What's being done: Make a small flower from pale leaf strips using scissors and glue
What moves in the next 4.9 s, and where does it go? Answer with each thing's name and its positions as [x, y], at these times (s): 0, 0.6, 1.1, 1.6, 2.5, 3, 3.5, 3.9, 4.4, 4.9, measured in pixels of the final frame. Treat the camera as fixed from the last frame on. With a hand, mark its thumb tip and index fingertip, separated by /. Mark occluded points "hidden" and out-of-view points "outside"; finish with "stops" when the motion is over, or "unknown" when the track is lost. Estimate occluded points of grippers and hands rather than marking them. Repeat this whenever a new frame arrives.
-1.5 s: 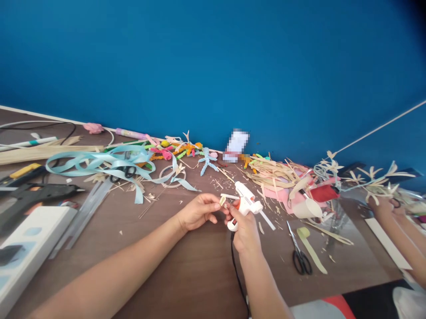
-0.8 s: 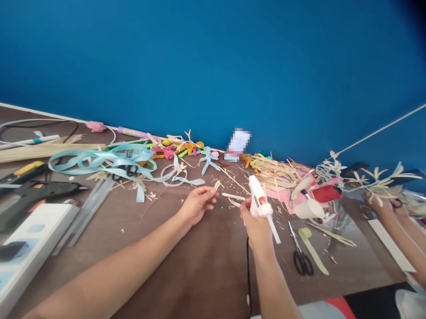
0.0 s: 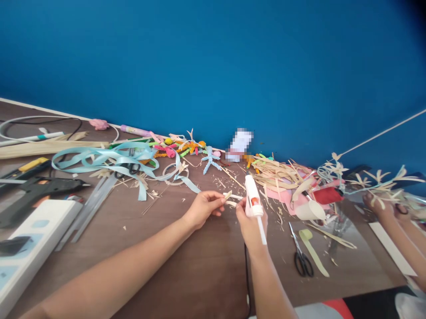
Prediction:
small pale leaf flower: [228, 195] [228, 198] [229, 202] stops
left hand: [229, 200]/[227, 201] [229, 202]/[226, 203] [230, 204]/[227, 206] [230, 206]/[230, 208] stops
right hand: [239, 205]/[241, 203] [234, 206]/[235, 201] [232, 207]/[232, 204] [235, 205]/[235, 200] [236, 203]/[239, 200] [234, 202]/[240, 199] [234, 202]/[237, 199] stops

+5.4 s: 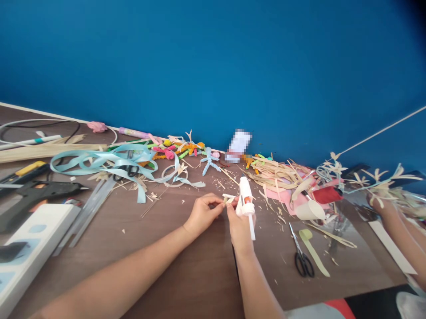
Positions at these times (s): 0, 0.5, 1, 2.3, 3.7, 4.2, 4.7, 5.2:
white hot glue gun: [246, 199] [248, 198] [247, 200] [317, 247] [260, 193] [252, 192] [249, 193] [247, 194]
small pale leaf flower: [228, 200] [227, 198] [227, 202] [294, 233] [243, 192] [236, 191] [231, 193] [231, 193]
left hand: [226, 204]/[226, 207] [229, 204]/[228, 206] [230, 209]/[229, 206] [251, 207]/[254, 207] [237, 198]/[232, 198] [231, 195]/[228, 197] stops
right hand: [230, 204]/[233, 200] [231, 203]/[235, 200] [229, 205]/[234, 203] [295, 236]/[300, 238] [244, 195]/[249, 193] [236, 194]/[242, 192] [233, 195]/[238, 192] [232, 197]/[234, 194]

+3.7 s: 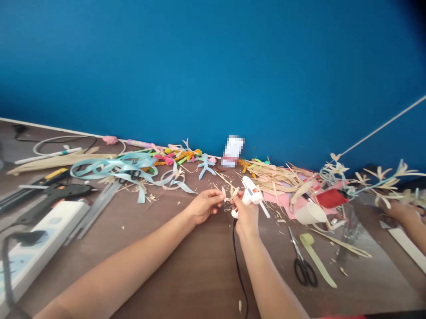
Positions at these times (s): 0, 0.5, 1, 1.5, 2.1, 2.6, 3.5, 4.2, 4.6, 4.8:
white hot glue gun: [250, 192] [242, 192] [240, 193] [239, 194] [238, 197] [238, 197] [238, 197] [240, 194] [235, 195] [234, 196]
small pale leaf flower: [234, 192] [227, 191] [222, 194] [223, 194] [222, 193] [223, 195] [221, 194] stops
right hand: [234, 195]/[240, 193] [227, 194]/[233, 193] [224, 195]/[230, 193] [223, 197]/[227, 195] [222, 198]/[225, 196] [223, 198]/[226, 196] [223, 199]/[222, 195] [226, 197]/[227, 197] [222, 200]/[222, 198] [222, 200]/[220, 198]

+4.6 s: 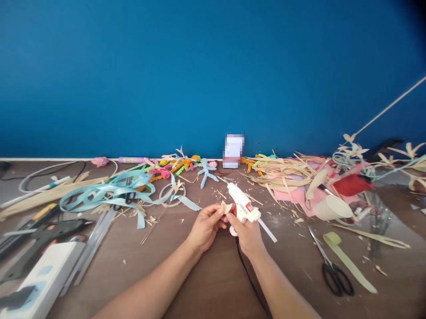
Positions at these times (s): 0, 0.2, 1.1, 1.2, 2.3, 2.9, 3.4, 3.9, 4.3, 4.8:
white hot glue gun: [242, 205] [242, 206] [243, 211] [243, 211] [243, 210] [260, 205] [246, 224] [240, 222] [232, 229] [232, 229]
small pale leaf flower: [226, 208] [225, 209] [230, 210] [229, 209] [230, 212] [218, 201] [215, 199] [219, 200] [221, 201] [224, 206]
left hand: [224, 210]/[226, 212] [225, 212]/[227, 215] [227, 215]/[231, 214] [228, 216]/[230, 214] [225, 215]/[228, 216] [220, 208]/[220, 207] [218, 206]/[216, 205] [222, 208]/[218, 207] [224, 208]/[221, 207] [225, 211]/[224, 210]
right hand: [228, 213]/[229, 209] [229, 214]/[226, 211] [229, 215]/[228, 215] [228, 215]/[228, 215] [230, 216]/[228, 213] [247, 207]/[248, 205] [256, 237]/[249, 223] [250, 234]/[249, 213] [305, 218]/[311, 226] [295, 209]/[296, 212]

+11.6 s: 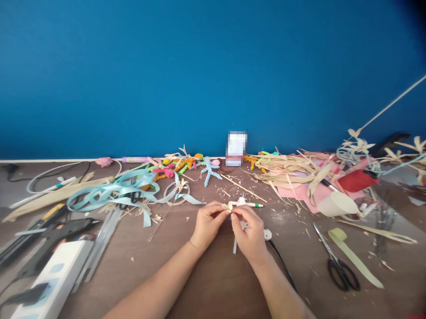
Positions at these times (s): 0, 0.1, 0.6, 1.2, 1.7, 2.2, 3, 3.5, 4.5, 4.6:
small pale leaf petal: hidden hidden hidden [244, 211] [234, 210] [239, 217] [240, 216] [238, 218] [234, 210] [234, 210]
left hand: [229, 211]/[231, 211] [229, 211]/[231, 210] [229, 212]/[232, 211] [229, 209]/[229, 212] [231, 214]/[232, 215] [232, 217]/[235, 216] [234, 219]/[235, 217] [233, 218]/[235, 218] [232, 214]/[231, 211] [232, 215]/[231, 211]
right hand: [235, 216]/[230, 213] [236, 215]/[231, 213] [238, 211]/[237, 213] [242, 209]/[242, 212] [231, 212]/[232, 213] [233, 211]/[235, 213] [233, 215]/[240, 217] [233, 214]/[239, 218] [233, 212]/[232, 216] [233, 212]/[232, 216]

